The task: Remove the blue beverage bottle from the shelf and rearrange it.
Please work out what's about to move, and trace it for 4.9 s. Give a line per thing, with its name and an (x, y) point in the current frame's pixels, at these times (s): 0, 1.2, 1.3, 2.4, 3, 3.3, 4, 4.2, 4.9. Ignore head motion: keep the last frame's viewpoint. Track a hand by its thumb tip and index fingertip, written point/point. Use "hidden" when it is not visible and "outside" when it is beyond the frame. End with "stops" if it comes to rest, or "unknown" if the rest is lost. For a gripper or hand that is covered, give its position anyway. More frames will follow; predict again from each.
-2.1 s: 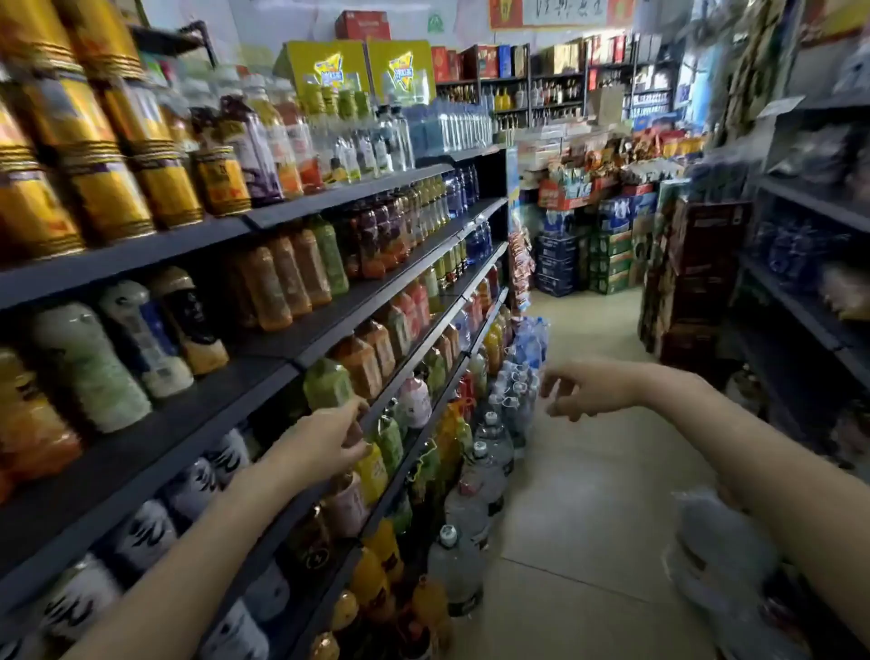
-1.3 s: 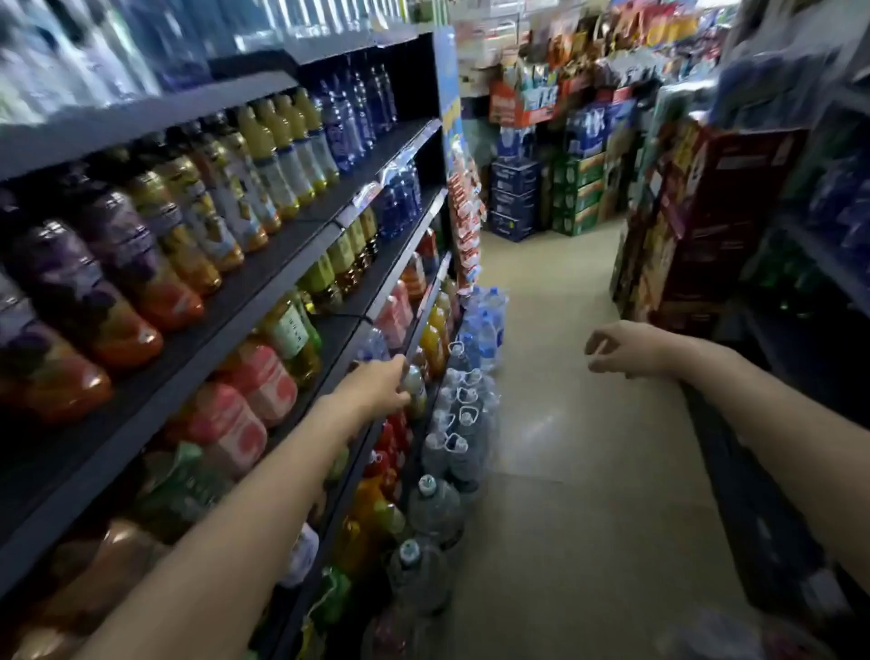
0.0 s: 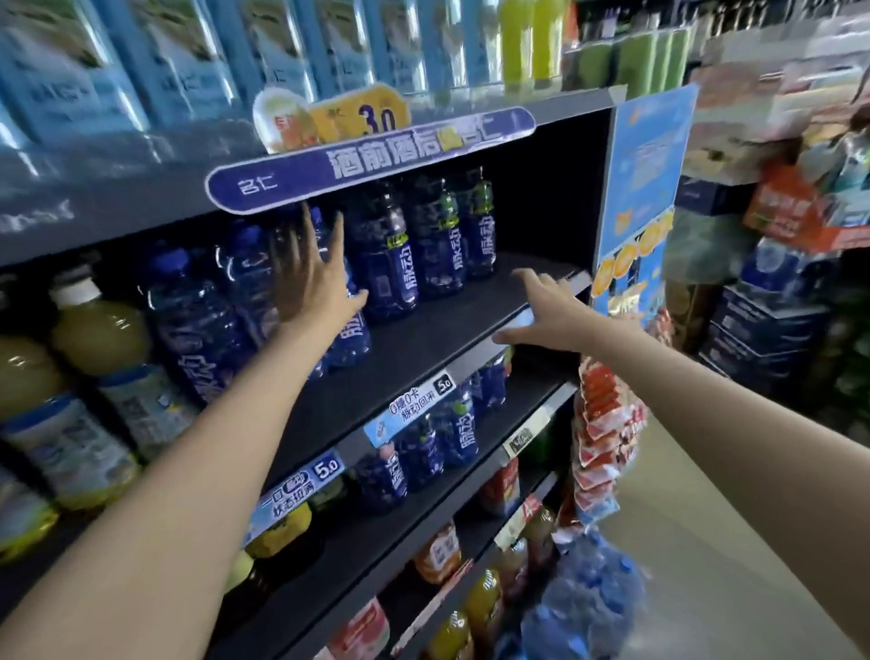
large blue drink bottle with lime label: (476, 225) (484, 213) (485, 214) (560, 249) (585, 228) (566, 232) (604, 174) (633, 187) (639, 174)
left hand: (365, 287)/(331, 205) (416, 274)/(398, 217) (442, 280)/(424, 227) (560, 291)/(502, 287) (549, 320)/(462, 267) (551, 304)/(466, 289) (547, 300)/(460, 247) (619, 240)/(522, 131) (581, 269)/(485, 209)
right hand: (489, 338)/(511, 269) (463, 239)/(488, 209) (464, 238)/(488, 212) (515, 227)/(502, 263) (531, 233)/(506, 231) (518, 237)/(497, 170) (535, 188)/(515, 158) (543, 168)/(490, 215) (536, 219)/(548, 137)

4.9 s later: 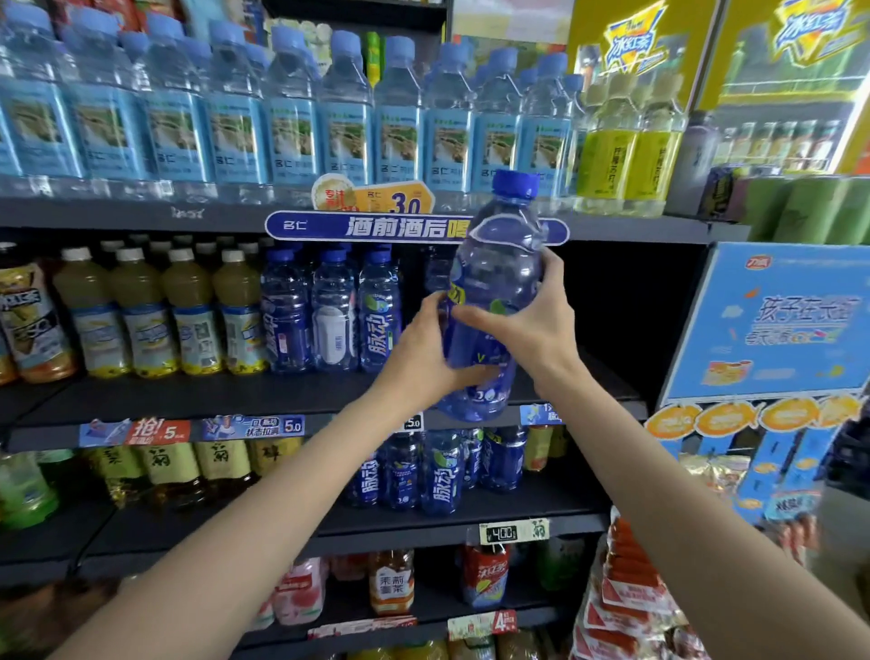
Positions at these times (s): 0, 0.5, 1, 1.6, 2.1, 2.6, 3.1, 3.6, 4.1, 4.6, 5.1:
large blue drink bottle with lime label: (492, 297) (498, 316) (484, 310) (483, 305) (483, 305) (496, 299) stops
large blue drink bottle with peach label: (542, 287) (542, 287) (542, 287) (539, 287) (543, 296) (569, 319) (558, 340) (560, 334) (571, 313) (572, 356) (554, 345)
left hand: (502, 368)/(453, 290) (475, 376)/(465, 327) (476, 335)/(443, 316) (476, 327)/(432, 312) (476, 329)/(435, 314) (528, 364)/(485, 318) (548, 384)/(510, 350) (571, 381)/(525, 294) (592, 395)/(524, 321) (576, 420)/(561, 369) (565, 384)/(544, 347)
right hand: (453, 308)/(519, 251) (457, 334)/(492, 276) (506, 313)/(521, 296) (522, 312)/(557, 295) (528, 333)/(561, 322) (544, 331)/(585, 310) (559, 314)/(544, 331) (577, 299)/(545, 329) (535, 334)/(575, 317) (569, 331)/(542, 290) (572, 305)/(567, 286)

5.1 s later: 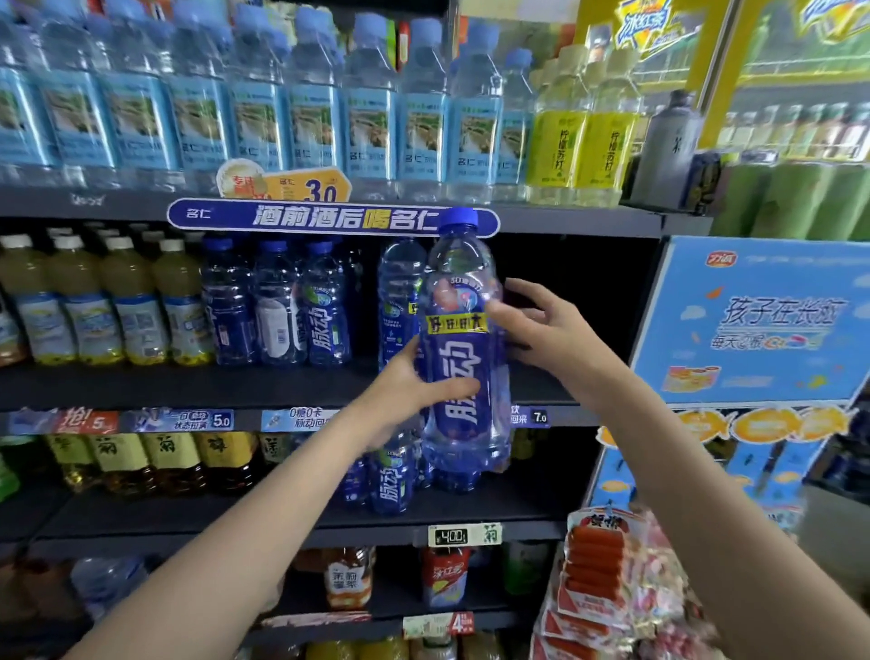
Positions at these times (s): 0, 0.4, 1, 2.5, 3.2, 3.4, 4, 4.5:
large blue drink bottle with lime label: (401, 297) (401, 297) (408, 305) (534, 305) (522, 298) (521, 299) stops
large blue drink bottle with lime label: (467, 282) (467, 282) (467, 282) (472, 285) (470, 289) (470, 294) (424, 310) (298, 355)
large blue drink bottle with peach label: (464, 347) (513, 306) (526, 312) hidden hidden hidden hidden hidden
left hand: (476, 389)/(460, 348) (475, 366)/(454, 299) (427, 338)/(377, 311) (469, 332)/(448, 310) (477, 325)/(433, 308) (472, 332)/(424, 308) (424, 385)/(409, 345) (327, 412)/(302, 390)
right hand: (475, 304)/(489, 282) (476, 342)/(533, 287) (500, 310)/(557, 287) (508, 345)/(556, 313) (496, 332)/(545, 318) (496, 330)/(541, 317) (399, 337)/(440, 297) (294, 333)/(348, 359)

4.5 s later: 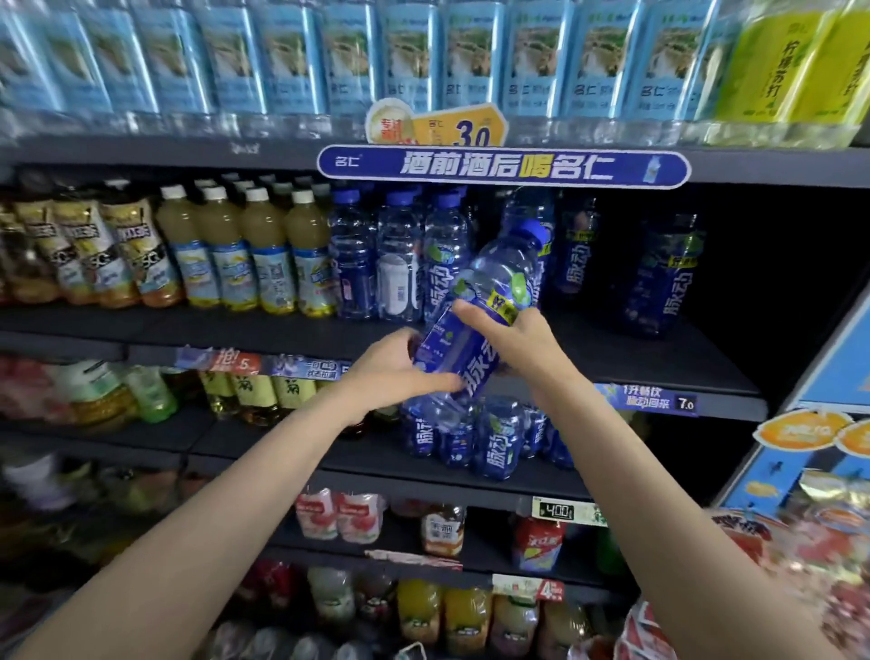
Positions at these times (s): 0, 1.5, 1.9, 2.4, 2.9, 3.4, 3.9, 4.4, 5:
large blue drink bottle with lime label: (478, 320) (449, 312) (413, 326) (455, 283) (478, 283) (511, 263) (524, 255) (524, 253) (512, 240)
large blue drink bottle with peach label: (576, 248) (576, 248) (576, 248) (576, 248) (576, 248) (576, 248) (581, 240) (582, 247) (592, 290)
left hand: (470, 379)/(439, 352) (437, 386)/(405, 289) (422, 379)/(401, 328) (416, 344)/(397, 273) (463, 349)/(446, 293) (506, 319)/(472, 277) (523, 294)/(472, 265) (523, 296)/(473, 269) (540, 339)/(512, 296)
right hand: (445, 293)/(484, 323) (435, 307)/(462, 301) (440, 301)/(446, 282) (441, 295)/(457, 281) (465, 333)/(494, 261) (473, 271)/(519, 261) (558, 267)/(602, 250) (551, 273)/(599, 262) (559, 296)/(616, 270)

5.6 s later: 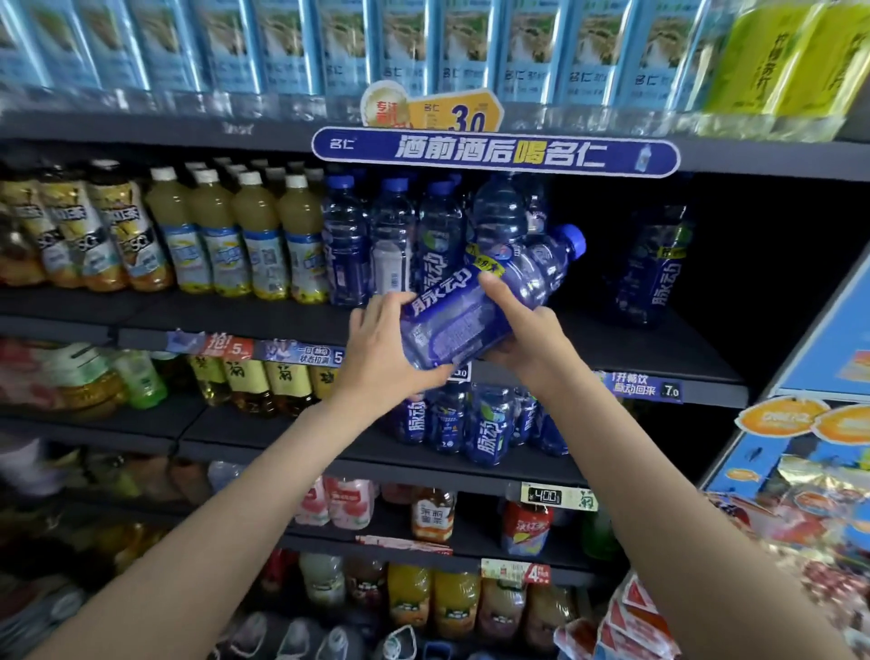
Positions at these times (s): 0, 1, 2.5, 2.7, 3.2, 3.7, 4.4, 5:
large blue drink bottle with lime label: (498, 218) (498, 218) (497, 247) (495, 248) (501, 250) (594, 249) stops
large blue drink bottle with peach label: (487, 299) (499, 296) (596, 258) (587, 251) (580, 240) hidden hidden hidden
large blue drink bottle with peach label: (536, 211) (536, 211) (536, 211) (536, 211) (536, 211) (536, 211) (536, 211) (520, 243)
left hand: (450, 365)/(413, 291) (472, 313)/(455, 254) (508, 289)/(471, 267) (507, 295)/(470, 268) (511, 294)/(475, 268) (600, 294)/(559, 265) (563, 294)/(547, 266) (455, 313)/(440, 287)
right hand: (476, 283)/(476, 296) (529, 254)/(509, 276) (561, 309)/(615, 284) (559, 312)/(600, 303) (575, 295)/(592, 288) (624, 305)/(668, 293) (628, 295)/(678, 272) (490, 259)/(544, 238)

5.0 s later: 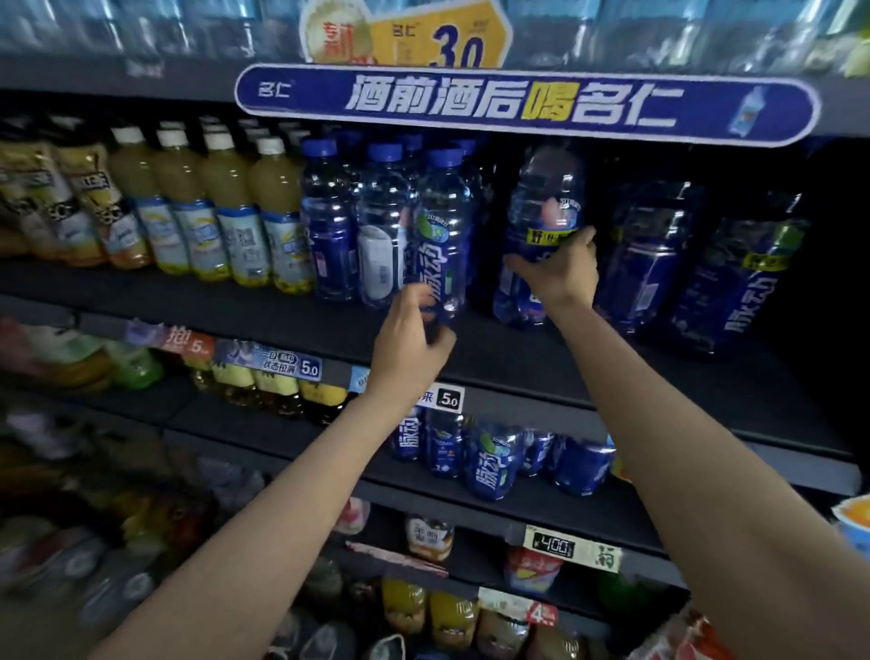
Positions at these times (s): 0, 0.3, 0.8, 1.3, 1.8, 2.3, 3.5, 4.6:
large blue drink bottle with peach label: (540, 238) (513, 285) (433, 351) (341, 367) (298, 393) (186, 389) (207, 406) (393, 248)
left hand: (448, 325)/(433, 290) (517, 374)/(493, 321) (419, 429)/(384, 304) (371, 393)/(330, 284) (287, 382)/(316, 336) (283, 411)/(283, 391) (338, 435)/(321, 363) (424, 288)/(387, 244)
right hand: (504, 255)/(581, 228) (477, 297)/(567, 240) (445, 305)/(452, 318) (456, 274)/(439, 309) (376, 320)/(401, 322) (329, 301)/(362, 288) (213, 337)/(356, 260) (502, 278)/(547, 263)

